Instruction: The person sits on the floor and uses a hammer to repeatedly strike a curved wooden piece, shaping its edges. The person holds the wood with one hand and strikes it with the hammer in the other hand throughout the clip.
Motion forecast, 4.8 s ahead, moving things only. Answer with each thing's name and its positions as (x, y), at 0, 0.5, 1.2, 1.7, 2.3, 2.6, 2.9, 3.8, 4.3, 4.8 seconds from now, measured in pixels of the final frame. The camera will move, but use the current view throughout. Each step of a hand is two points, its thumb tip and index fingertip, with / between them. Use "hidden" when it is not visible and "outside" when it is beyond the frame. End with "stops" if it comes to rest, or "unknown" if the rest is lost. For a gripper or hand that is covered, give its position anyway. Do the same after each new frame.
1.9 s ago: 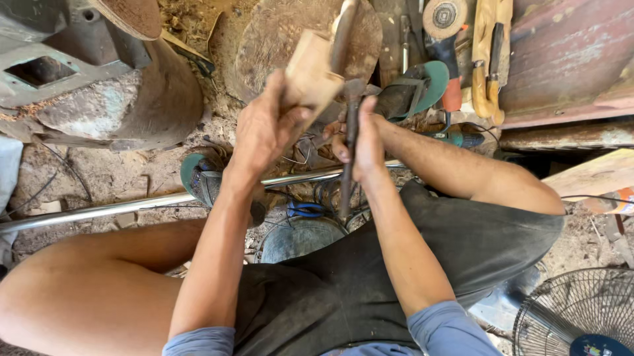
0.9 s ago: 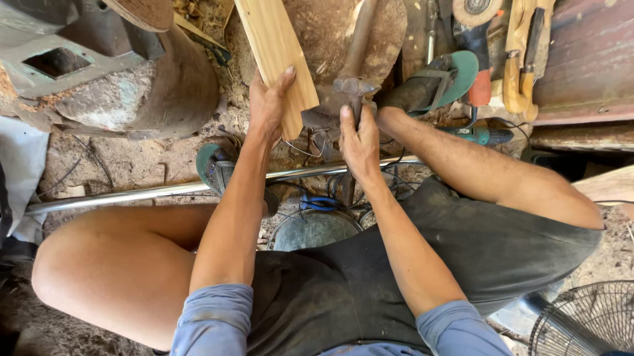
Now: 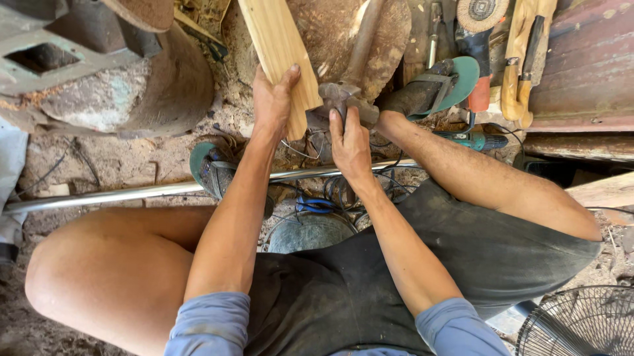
curved wooden sheath piece: (274, 42) (279, 35) (272, 43) (273, 33) (288, 55) (287, 58) (297, 53) (303, 73) (329, 129) (235, 156)
small hammer with dark handle: (342, 124) (353, 118) (347, 127) (351, 122) (348, 141) (346, 141) (346, 144) (369, 128) (403, 160) (380, 123)
left hand: (296, 65)/(281, 56) (298, 66)/(281, 56) (299, 66)/(282, 56) (302, 62)/(272, 49) (282, 97)/(312, 86) (283, 102)/(314, 90) (292, 111)/(284, 79) (304, 112)/(273, 65) (370, 157)/(375, 135) (300, 111)/(291, 103)
right hand: (332, 110)/(339, 112) (344, 111)/(345, 106) (337, 115)/(339, 118) (340, 109)/(346, 112) (338, 117)/(347, 113) (335, 118)/(343, 119) (336, 118)/(340, 117) (342, 134)/(356, 111) (398, 113)/(387, 118) (368, 121)/(369, 121)

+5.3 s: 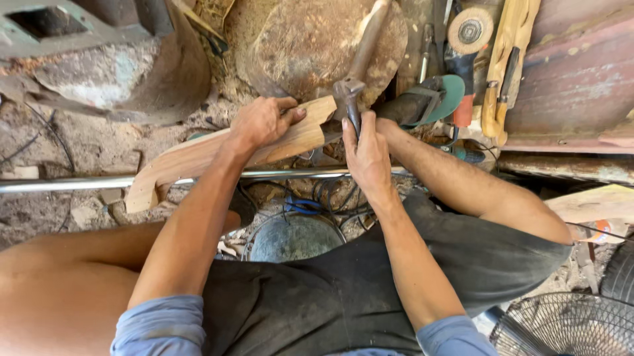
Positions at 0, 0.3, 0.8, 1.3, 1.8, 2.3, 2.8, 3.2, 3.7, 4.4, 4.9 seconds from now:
curved wooden sheath piece: (226, 150) (226, 150) (222, 150) (225, 155) (241, 167) (268, 172) (273, 176) (275, 177) (275, 181) stops
small hammer with dark handle: (356, 126) (354, 122) (343, 121) (364, 127) (360, 123) (351, 126) (344, 118) (347, 116) (342, 125) (339, 123) (352, 125)
left hand: (307, 108)/(296, 99) (306, 107)/(296, 100) (305, 107)/(297, 103) (304, 112)/(295, 111) (313, 136)/(299, 103) (287, 107)/(267, 97) (291, 105)/(271, 95) (292, 104)/(272, 93) (291, 107)/(272, 99) (292, 106)/(272, 95) (295, 109)/(278, 98)
right hand: (346, 122)/(358, 121) (345, 118)/(354, 122) (336, 120)/(349, 123) (354, 113)/(357, 122) (346, 113)/(343, 111) (342, 113)/(350, 126) (335, 110)/(339, 117) (337, 107)/(344, 114) (332, 116)/(338, 117) (327, 115)/(338, 123) (345, 110)/(342, 119)

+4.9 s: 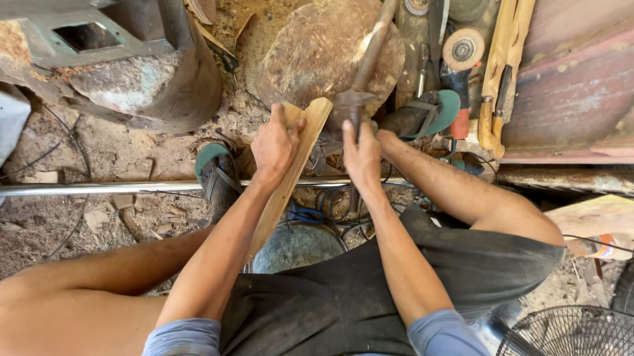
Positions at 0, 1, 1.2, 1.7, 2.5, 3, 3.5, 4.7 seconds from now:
curved wooden sheath piece: (281, 190) (359, 76) (348, 76) (302, 36) (299, 34) (322, 95) (311, 79) (315, 77)
small hammer with dark handle: (355, 134) (393, 109) (383, 110) (357, 133) (354, 133) (360, 133) (356, 136) (348, 132)
left hand: (301, 120)/(285, 111) (370, 172)/(338, 130) (343, 142)/(329, 127) (310, 78)/(297, 73) (308, 83)/(295, 75) (312, 147)/(292, 134) (309, 94)/(294, 83) (313, 92)/(299, 81)
right hand: (347, 121)/(345, 129) (362, 112)/(383, 101) (360, 107)/(373, 102) (348, 123)/(354, 133) (344, 123)/(348, 130) (335, 134)/(351, 122) (346, 127)/(353, 133) (340, 125)/(348, 128)

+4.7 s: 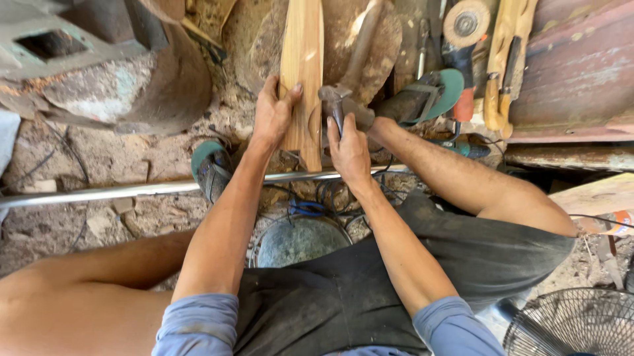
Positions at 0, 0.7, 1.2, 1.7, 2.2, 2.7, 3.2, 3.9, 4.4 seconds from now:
curved wooden sheath piece: (302, 69) (315, 120) (298, 128) (303, 131) (303, 127) (302, 129) (305, 126) (361, 71) (326, 81)
small hammer with dark handle: (340, 127) (363, 124) (353, 131) (343, 125) (352, 120) (341, 125) (342, 126) (375, 143) (378, 112)
left hand: (300, 87)/(286, 74) (285, 90)/(248, 49) (308, 83)/(288, 67) (313, 83)/(292, 65) (310, 84)/(282, 68) (310, 79)/(291, 64) (310, 83)/(293, 72) (341, 107)/(336, 78) (317, 122)/(303, 105)
right hand: (331, 120)/(340, 122) (337, 133)/(349, 121) (344, 120)/(348, 124) (332, 119)/(342, 125) (340, 116)/(348, 119) (332, 120)/(343, 125) (334, 125)/(343, 124) (403, 103)/(364, 121) (353, 118)/(362, 105)

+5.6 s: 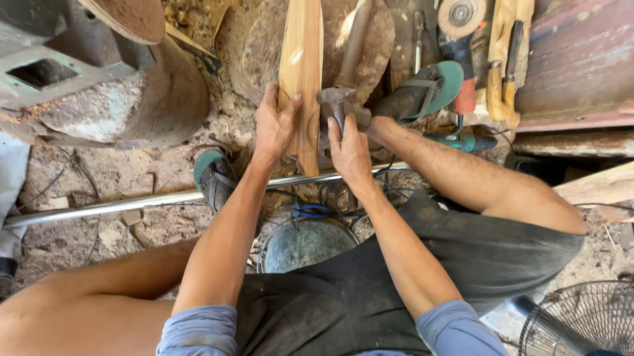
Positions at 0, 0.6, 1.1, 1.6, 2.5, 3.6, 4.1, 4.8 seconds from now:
curved wooden sheath piece: (301, 71) (301, 68) (275, 48) (275, 61) (283, 56) (331, 162) (293, 149) (295, 170)
small hammer with dark handle: (341, 129) (337, 129) (345, 139) (334, 134) (339, 123) (357, 125) (332, 154) (341, 129)
left hand: (297, 97)/(286, 85) (298, 98)/(275, 85) (262, 72)/(264, 62) (297, 101)/(271, 85) (295, 93)/(271, 74) (263, 106)/(279, 90) (273, 68)/(262, 62) (296, 93)/(282, 83)
right hand: (332, 118)/(341, 122) (329, 127)/(338, 129) (322, 135)/(332, 127) (313, 136)/(325, 130) (328, 123)/(336, 126) (359, 130)/(351, 123) (314, 153)/(318, 136) (330, 123)/(340, 126)

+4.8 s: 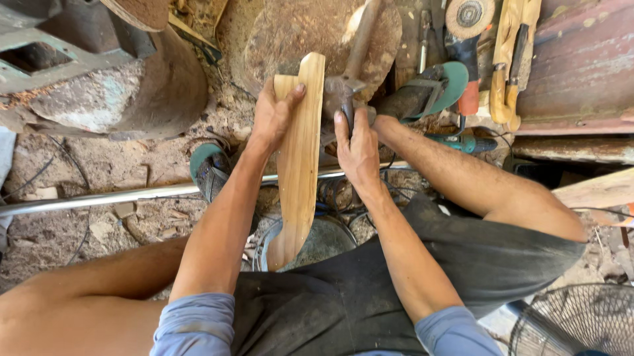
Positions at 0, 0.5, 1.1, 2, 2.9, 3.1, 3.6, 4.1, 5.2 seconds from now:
curved wooden sheath piece: (299, 160) (301, 160) (301, 160) (294, 149) (320, 61) (306, 59) (331, 88) (281, 158) (281, 163)
small hammer with dark handle: (349, 121) (351, 118) (346, 122) (358, 133) (379, 106) (384, 121) (368, 129) (364, 133) (353, 117)
left hand: (305, 81)/(290, 71) (304, 83)/(289, 75) (305, 84)/(291, 78) (315, 77)/(304, 68) (322, 98)/(305, 81) (306, 98)/(292, 77) (319, 135)/(312, 114) (300, 98)/(288, 95) (303, 103)/(296, 110)
right hand: (338, 114)/(348, 118) (339, 115)/(348, 115) (334, 119)/(338, 124) (362, 107)/(352, 122) (362, 105)/(365, 97) (367, 114)/(374, 108) (343, 125)/(359, 106) (351, 124)/(353, 128) (341, 111)/(350, 115)

